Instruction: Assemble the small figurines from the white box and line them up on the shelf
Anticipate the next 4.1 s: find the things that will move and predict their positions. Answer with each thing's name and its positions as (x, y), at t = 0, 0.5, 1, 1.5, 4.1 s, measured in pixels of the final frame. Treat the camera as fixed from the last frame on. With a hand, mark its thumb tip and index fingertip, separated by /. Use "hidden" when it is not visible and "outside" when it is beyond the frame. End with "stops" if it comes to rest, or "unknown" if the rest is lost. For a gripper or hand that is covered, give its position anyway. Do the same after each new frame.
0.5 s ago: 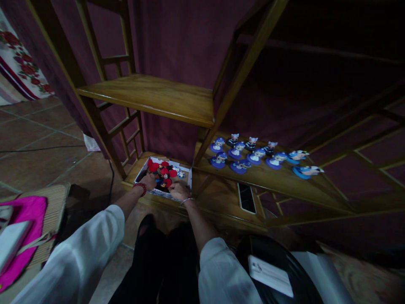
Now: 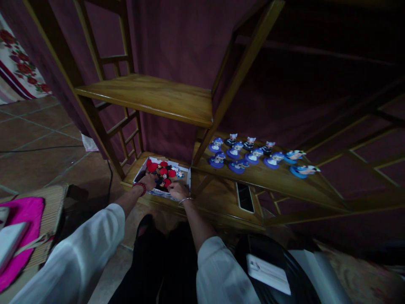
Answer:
right hand: (168, 188)/(167, 191) (169, 188)/(168, 190) (175, 187)/(171, 185) (173, 189)/(173, 190) (173, 187)/(175, 176)

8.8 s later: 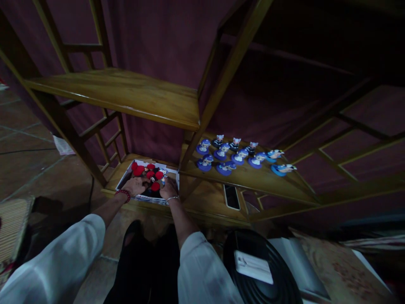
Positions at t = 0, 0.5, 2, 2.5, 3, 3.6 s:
round purple figurine base: hidden hidden hidden hidden (140, 179) (153, 176)
left hand: (146, 184)/(151, 182) (147, 185)/(152, 182) (136, 191)/(138, 183) (135, 190)/(139, 184) (141, 184)/(142, 182) (153, 181)/(156, 179)

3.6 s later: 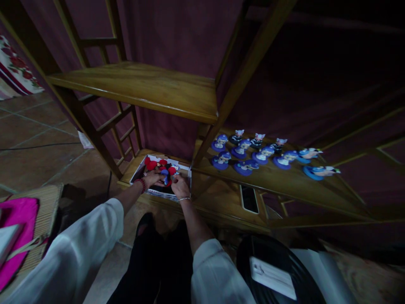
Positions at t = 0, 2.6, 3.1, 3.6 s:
round purple figurine base: (165, 172) (170, 176) stops
left hand: (165, 177)/(168, 175) (156, 177)/(156, 176) (160, 177)/(163, 177) (165, 185)/(170, 185)
right hand: (175, 181)/(172, 177) (171, 187)/(168, 186) (175, 184)/(174, 178) (176, 183)/(174, 178)

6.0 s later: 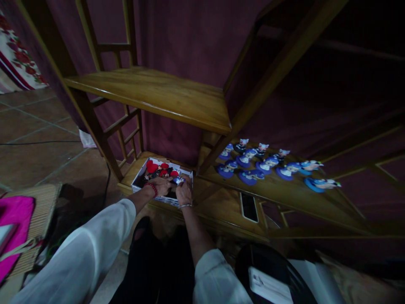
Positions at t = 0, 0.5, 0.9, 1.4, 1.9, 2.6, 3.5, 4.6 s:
small white and blue figurine: hidden (181, 180) (181, 181) (181, 183) (183, 200) (194, 249) outside outside
round purple figurine base: hidden (177, 182) (176, 185) (175, 187) (174, 203) (180, 252) outside outside

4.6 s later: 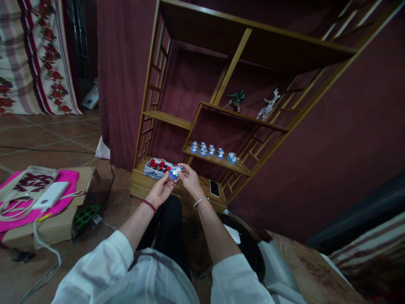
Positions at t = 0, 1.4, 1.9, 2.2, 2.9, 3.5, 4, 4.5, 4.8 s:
right hand: (178, 172)/(177, 166) (175, 173)/(172, 166) (174, 172)/(171, 166) (174, 172)/(171, 166) (174, 174)/(170, 170) (173, 175)/(170, 170) (172, 175)/(170, 169) (171, 175)/(171, 171) (172, 176)/(172, 172)

